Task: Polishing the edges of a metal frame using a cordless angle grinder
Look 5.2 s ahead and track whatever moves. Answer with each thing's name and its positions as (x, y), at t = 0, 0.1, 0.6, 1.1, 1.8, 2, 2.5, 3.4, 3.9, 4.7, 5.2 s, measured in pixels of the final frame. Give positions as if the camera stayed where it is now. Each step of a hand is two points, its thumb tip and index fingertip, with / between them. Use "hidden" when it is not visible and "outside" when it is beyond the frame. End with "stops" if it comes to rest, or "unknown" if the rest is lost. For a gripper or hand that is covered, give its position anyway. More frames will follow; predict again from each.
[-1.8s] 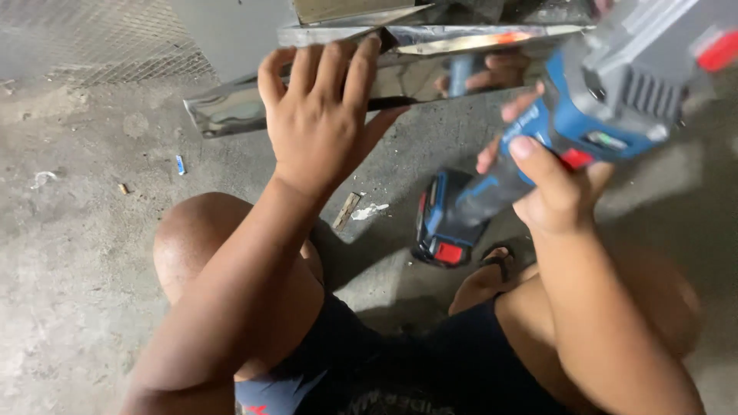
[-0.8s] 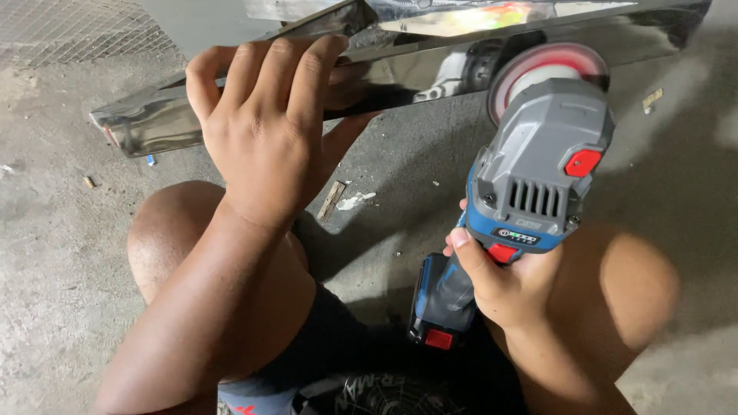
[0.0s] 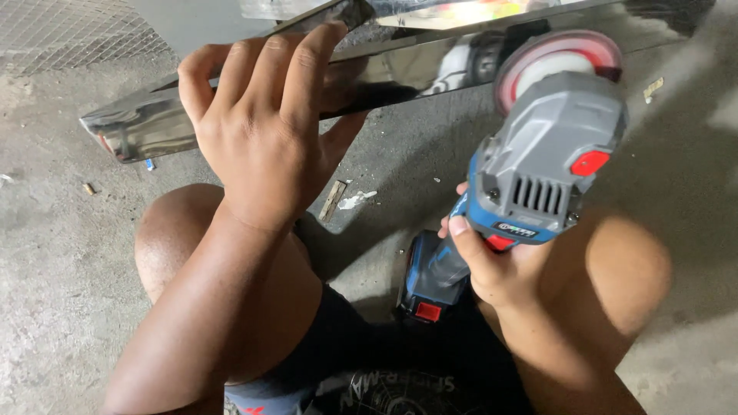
blue and grey cordless angle grinder: (525, 205) (542, 193) (492, 208) (555, 197) (561, 196) (576, 190) (591, 190) (565, 194) (577, 190) (550, 197) (528, 199)
shiny steel frame: (390, 74) (390, 71) (390, 71) (396, 69) (399, 68) (399, 70) (402, 68) (406, 74) (407, 75) stops
left hand: (357, 87)/(331, 18) (354, 86)/(333, 16) (355, 86)/(335, 18) (355, 67)/(338, 27) (357, 77)/(339, 29) (361, 76)/(337, 28) (364, 85)/(341, 31) (370, 83)/(346, 39) (379, 79)/(347, 40) (378, 83)/(352, 43) (381, 88)/(350, 44)
right hand: (461, 224)/(511, 172) (475, 213)/(525, 164) (433, 235)/(460, 203) (485, 212)/(531, 163) (489, 212)/(545, 163) (511, 212)/(567, 158) (630, 218)/(555, 159) (580, 221)/(538, 178) (602, 212)/(550, 166) (559, 219)/(550, 166) (542, 233)/(513, 189)

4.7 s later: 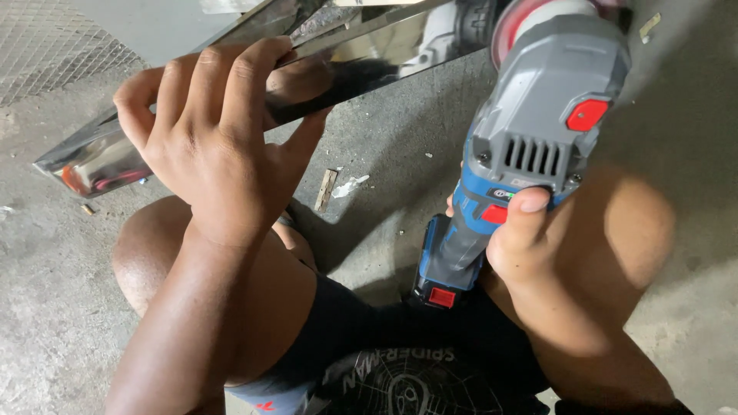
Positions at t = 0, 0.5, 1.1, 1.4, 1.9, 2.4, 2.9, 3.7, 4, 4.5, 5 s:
blue and grey cordless angle grinder: (519, 171) (497, 175) (452, 184) (462, 183) (431, 194) (471, 186) (445, 192) (468, 187) (419, 200) (458, 182) (495, 172)
shiny steel frame: (346, 65) (349, 61) (342, 66) (341, 66) (335, 74) (334, 71) (331, 76) (337, 75) (329, 78) (342, 74) (345, 72)
left hand: (322, 73)/(278, 36) (325, 78)/(276, 37) (319, 77)/(277, 33) (308, 77)/(274, 31) (316, 90)/(277, 39) (318, 83)/(276, 35) (314, 88)/(277, 39) (328, 88)/(284, 35) (326, 93)/(285, 33) stops
right hand: (527, 194)/(519, 136) (510, 211)/(483, 165) (457, 230)/(460, 161) (473, 225)/(453, 176) (433, 234)/(440, 162) (482, 224)/(442, 188) (449, 235)/(443, 198) (473, 221)/(464, 174) (432, 245)/(428, 170) (465, 221)/(486, 147) (515, 202)/(472, 158)

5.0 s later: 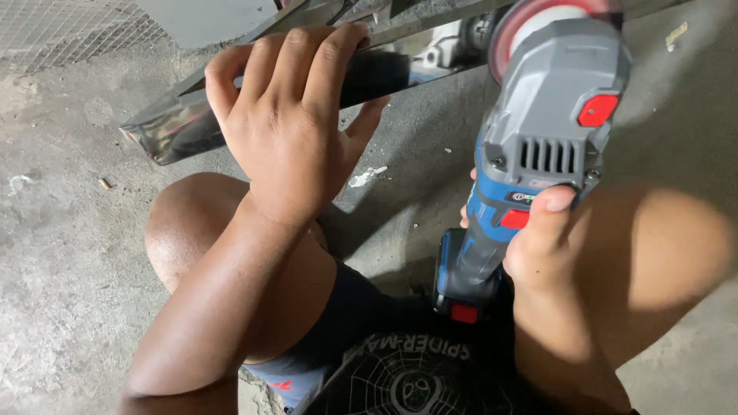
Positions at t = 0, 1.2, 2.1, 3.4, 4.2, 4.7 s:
blue and grey cordless angle grinder: (536, 167) (474, 166) (504, 163) (582, 224) (687, 196) (622, 163)
shiny steel frame: (398, 58) (386, 68) (404, 68) (412, 66) (413, 63) (409, 70)
left hand: (376, 81)/(354, 19) (382, 78)/(353, 19) (371, 86)/outside (362, 80)/(330, 6) (372, 84)/(346, 37) (372, 86)/(349, 39)
right hand: (561, 195)/(509, 154) (499, 193)/(463, 173) (540, 189)/(503, 164) (678, 249)/(565, 174) outside/(631, 165) (662, 206)/(585, 132)

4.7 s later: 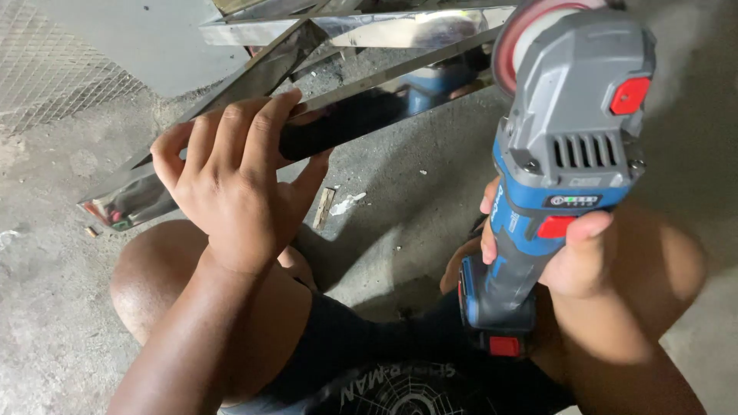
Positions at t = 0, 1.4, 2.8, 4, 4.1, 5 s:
blue and grey cordless angle grinder: (559, 179) (440, 193) (438, 197) (480, 191) (458, 196) (516, 182)
left hand: (320, 123)/(288, 85) (328, 127)/(298, 85) (321, 125)/(275, 60) (323, 119)/(268, 61) (327, 120)/(270, 62) (324, 124)/(270, 56)
right hand: (595, 220)/(527, 149) (458, 254)/(428, 201) (458, 262)/(430, 203) (487, 243)/(465, 173) (474, 256)/(458, 181) (533, 225)/(492, 168)

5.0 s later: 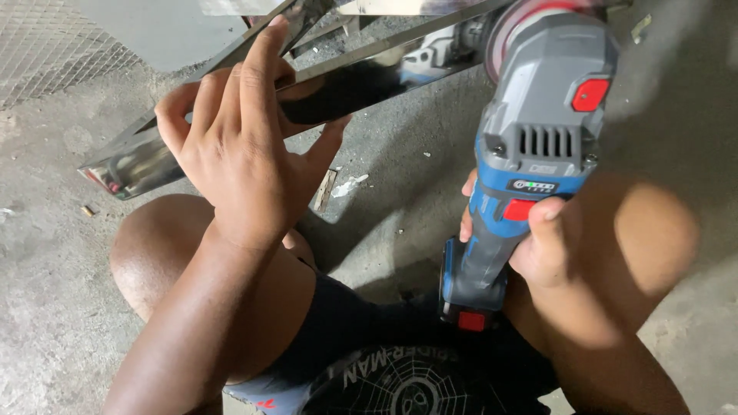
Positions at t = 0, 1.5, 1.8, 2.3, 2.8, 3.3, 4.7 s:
blue and grey cordless angle grinder: (530, 161) (536, 170) (566, 157) (493, 176) (535, 170) (459, 186) (499, 182)
left hand: (331, 98)/(276, 18) (340, 92)/(266, 21) (335, 94)/(267, 17) (333, 94)/(262, 19) (339, 89)/(264, 18) (342, 82)/(258, 18) (334, 90)/(260, 16)
right hand: (548, 205)/(504, 148) (562, 215)/(508, 164) (583, 200)/(537, 142) (501, 234)/(481, 161) (545, 212)/(506, 154) (467, 247)/(443, 200) (502, 234)/(477, 174)

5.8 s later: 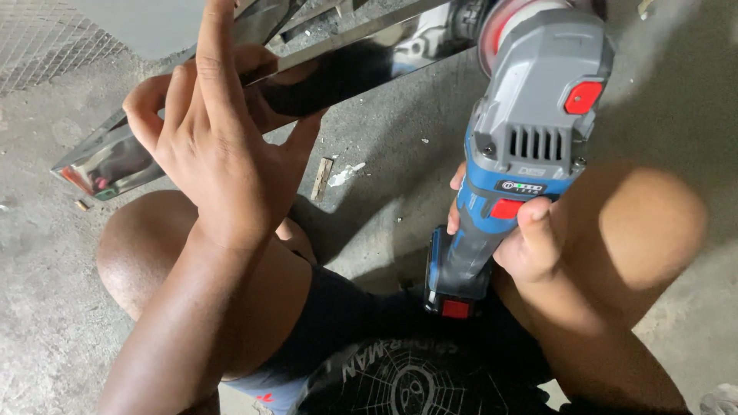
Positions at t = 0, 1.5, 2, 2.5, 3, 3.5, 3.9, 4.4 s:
blue and grey cordless angle grinder: (521, 159) (515, 166) (544, 156) (508, 168) (553, 156) (517, 165) (550, 151) (501, 165)
right hand: (534, 206)/(500, 142) (523, 217)/(495, 150) (552, 202)/(523, 135) (519, 221)/(487, 155) (568, 198)/(523, 136) (521, 218)/(502, 158) (559, 194)/(529, 133) (507, 220)/(483, 159)

